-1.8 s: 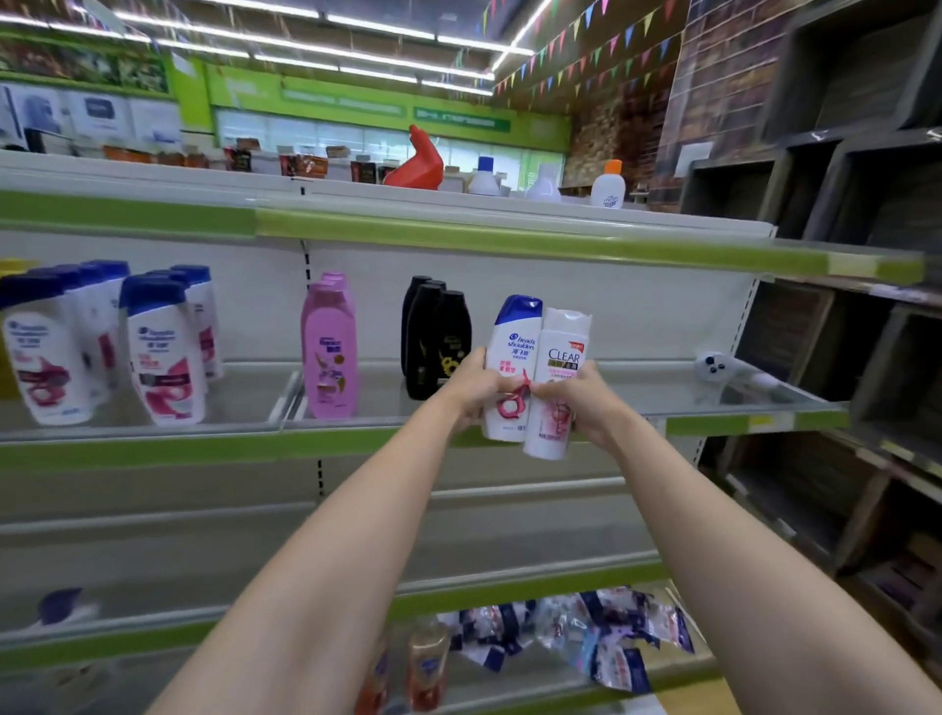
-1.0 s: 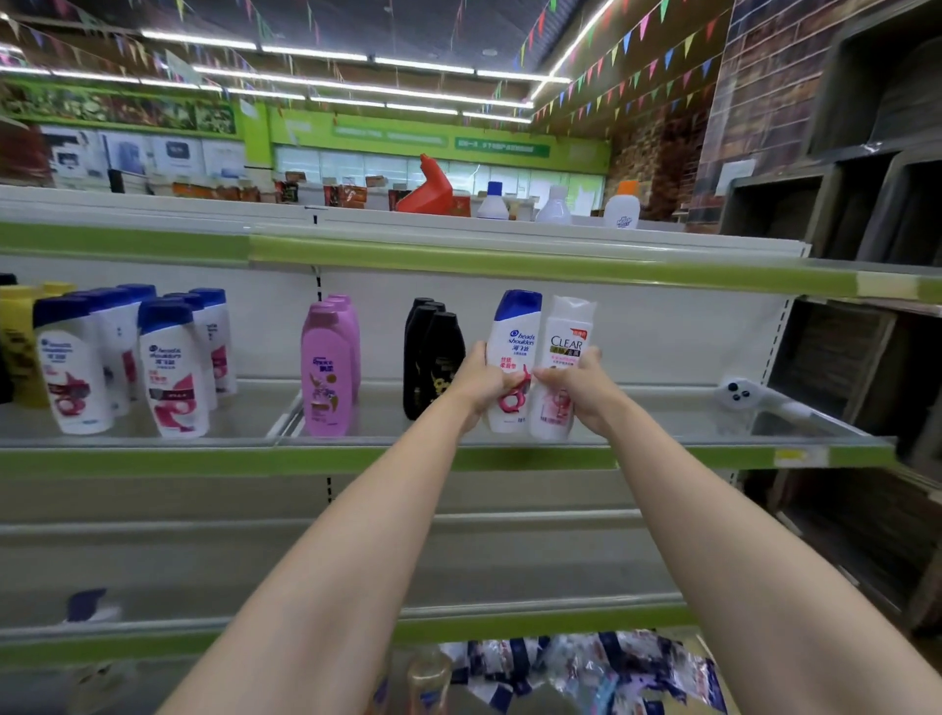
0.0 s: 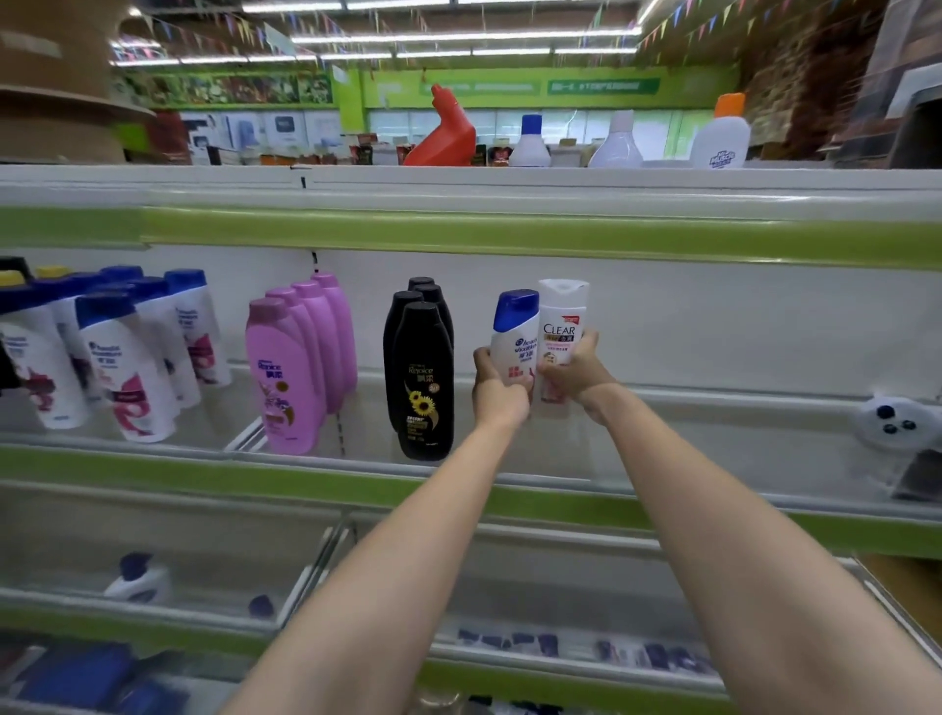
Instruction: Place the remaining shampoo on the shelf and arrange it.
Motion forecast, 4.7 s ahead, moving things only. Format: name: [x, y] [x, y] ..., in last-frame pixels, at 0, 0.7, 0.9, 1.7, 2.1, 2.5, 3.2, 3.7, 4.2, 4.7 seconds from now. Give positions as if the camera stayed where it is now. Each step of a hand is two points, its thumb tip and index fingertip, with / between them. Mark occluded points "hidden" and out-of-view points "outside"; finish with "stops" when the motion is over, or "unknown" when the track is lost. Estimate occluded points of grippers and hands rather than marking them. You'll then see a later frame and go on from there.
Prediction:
white Head & Shoulders bottle with blue cap: [514, 351] [465, 425] [343, 508] [140, 371] [199, 369] [178, 370] stops
left hand: [521, 386]/[504, 357] [469, 469]/[458, 412] [310, 577]/[337, 495] [30, 417]/[71, 387] [111, 425]/[150, 410] [95, 443]/[130, 429] outside outside outside outside
right hand: [538, 368]/[564, 345] [487, 494]/[477, 428] [328, 583]/[334, 501] [102, 411]/[145, 369] [174, 397]/[207, 368] [145, 417]/[211, 387] outside outside outside outside

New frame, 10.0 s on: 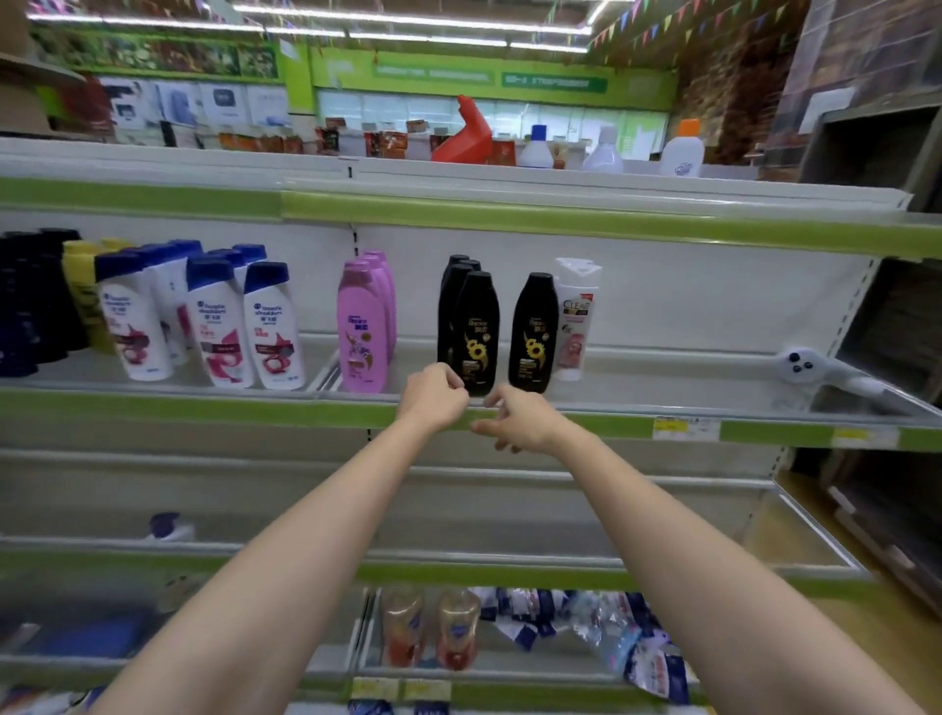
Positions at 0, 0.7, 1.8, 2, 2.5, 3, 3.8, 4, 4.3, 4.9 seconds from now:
row of dark navy Clear bottles: [29, 302] [29, 302] [17, 311] [35, 311] [49, 307] [45, 306] [4, 301] stops
row of yellow shampoo bottles: [85, 298] [85, 298] [85, 298] [85, 298] [85, 298] [85, 298] [85, 298] [82, 297] [99, 296] [130, 299]
left hand: [456, 390]/[462, 387] [18, 444]/[38, 440] outside outside/[11, 319] outside/[37, 320] [2, 342]/[40, 318] outside outside outside outside/[7, 326]
right hand: [467, 424]/[484, 405] [39, 467]/[95, 406] outside/[4, 317] outside/[21, 312] [6, 361]/[51, 319] [10, 359]/[51, 321] [18, 344]/[67, 319] [32, 340]/[82, 324] [49, 337]/[116, 323] [103, 336]/[151, 304]

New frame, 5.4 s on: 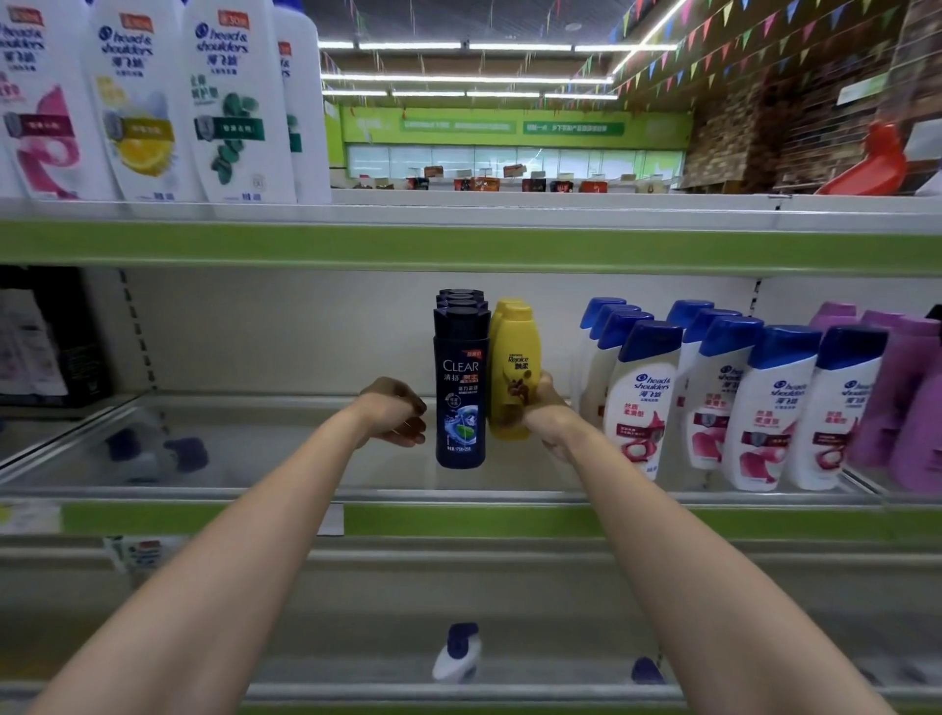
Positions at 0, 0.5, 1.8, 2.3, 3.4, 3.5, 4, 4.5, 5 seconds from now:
row of white Head & Shoulders bottles: [637, 394] [637, 394] [634, 400] [623, 388] [608, 391] [603, 391] [569, 391] stops
left hand: [416, 410]/[423, 414] [411, 413]/[423, 415] [618, 418]/[562, 393] [652, 452]/[574, 383] [647, 435]/[595, 372] [642, 431]/[597, 377] [578, 431]/[559, 407] [565, 425]/[545, 406] [590, 434]/[547, 404]
right hand: [498, 421]/[523, 376] [495, 418]/[518, 374] [673, 417]/[666, 402] [665, 373]/[621, 389] [627, 367]/[612, 381] [621, 368]/[606, 381] [585, 366]/[566, 381] [582, 366]/[561, 385] [625, 404]/[616, 384]

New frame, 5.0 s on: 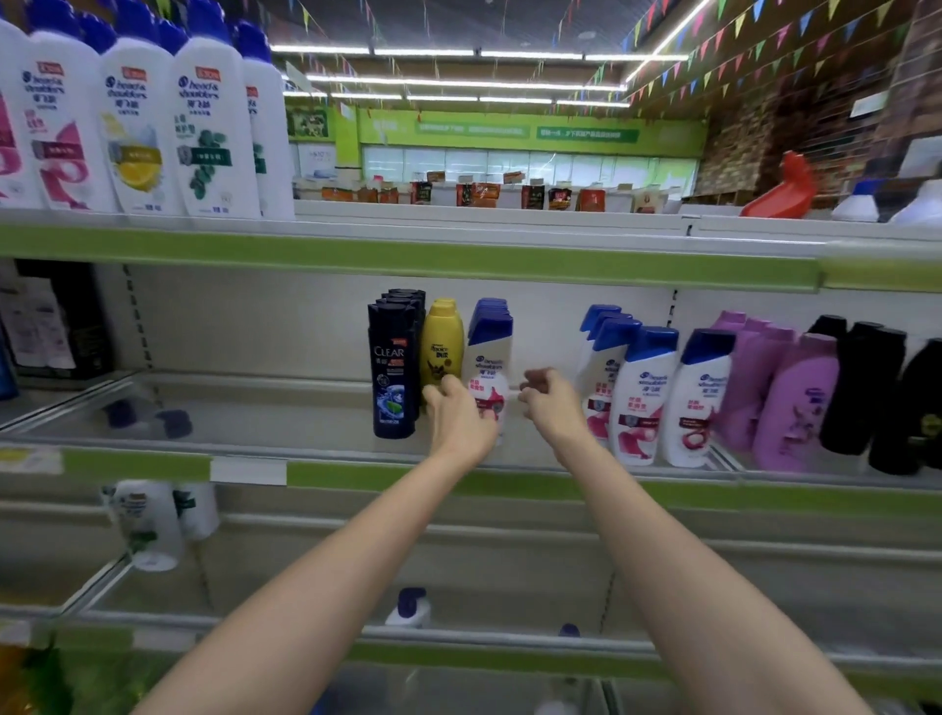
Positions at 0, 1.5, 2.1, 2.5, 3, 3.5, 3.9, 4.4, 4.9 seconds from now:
white Head & Shoulders bottle with blue cap: [696, 398] [697, 399] [670, 399] [662, 401] [645, 395] [637, 393] [630, 393] [623, 395] [611, 394]
row of white Head & Shoulders bottles: [631, 389] [637, 388] [625, 381] [624, 378] [607, 368] [612, 369] [614, 361] [610, 351] [600, 349]
left hand: [489, 412]/[459, 386] [651, 419]/[587, 374] [633, 419]/[601, 378] [626, 423]/[586, 368] [629, 438]/[600, 377] [639, 452]/[616, 387] [638, 448]/[618, 388] [653, 439]/[602, 373] [643, 433]/[601, 381]
right hand: [526, 390]/[525, 374] [680, 418]/[697, 396] [656, 420]/[674, 396] [643, 422]/[658, 407] [625, 416]/[632, 405] [626, 431]/[625, 394] [618, 420]/[619, 391] [634, 364]/[609, 382] [624, 342]/[592, 368]

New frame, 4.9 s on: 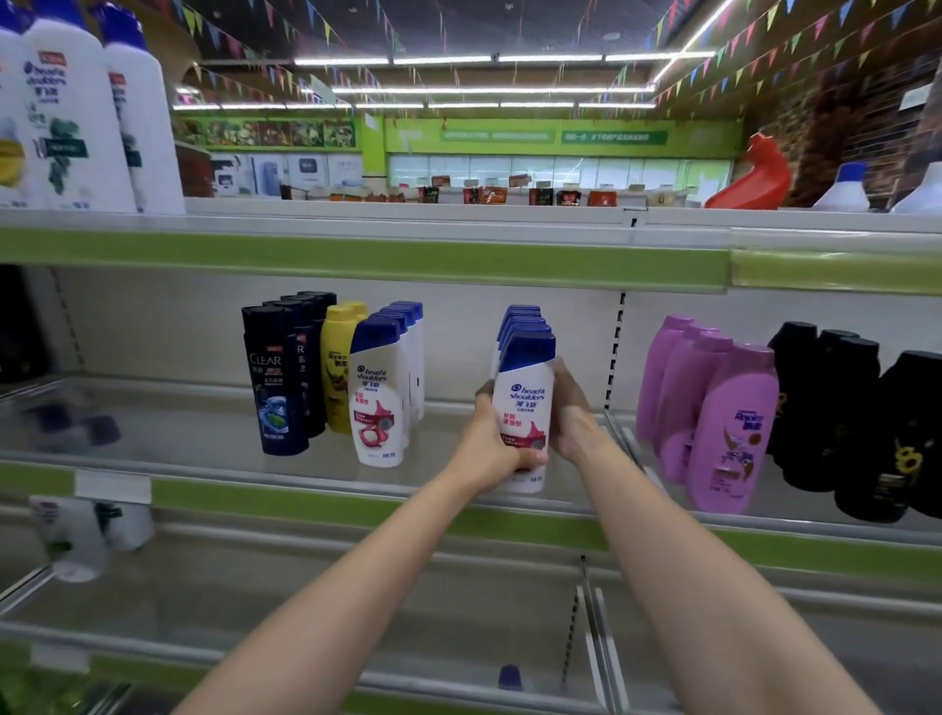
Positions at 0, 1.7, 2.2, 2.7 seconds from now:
white Head & Shoulders bottle with blue cap: [524, 410] [469, 401] [453, 400] [446, 400]
row of white Head & Shoulders bottles: [509, 358] [460, 344] [444, 340] [437, 340]
left hand: [543, 458]/[507, 395] [471, 431]/[445, 418] [454, 430]/[420, 397] [447, 429]/[417, 408]
right hand: [542, 351]/[517, 380] [479, 363]/[461, 377] [456, 363]/[445, 378] [454, 364]/[441, 375]

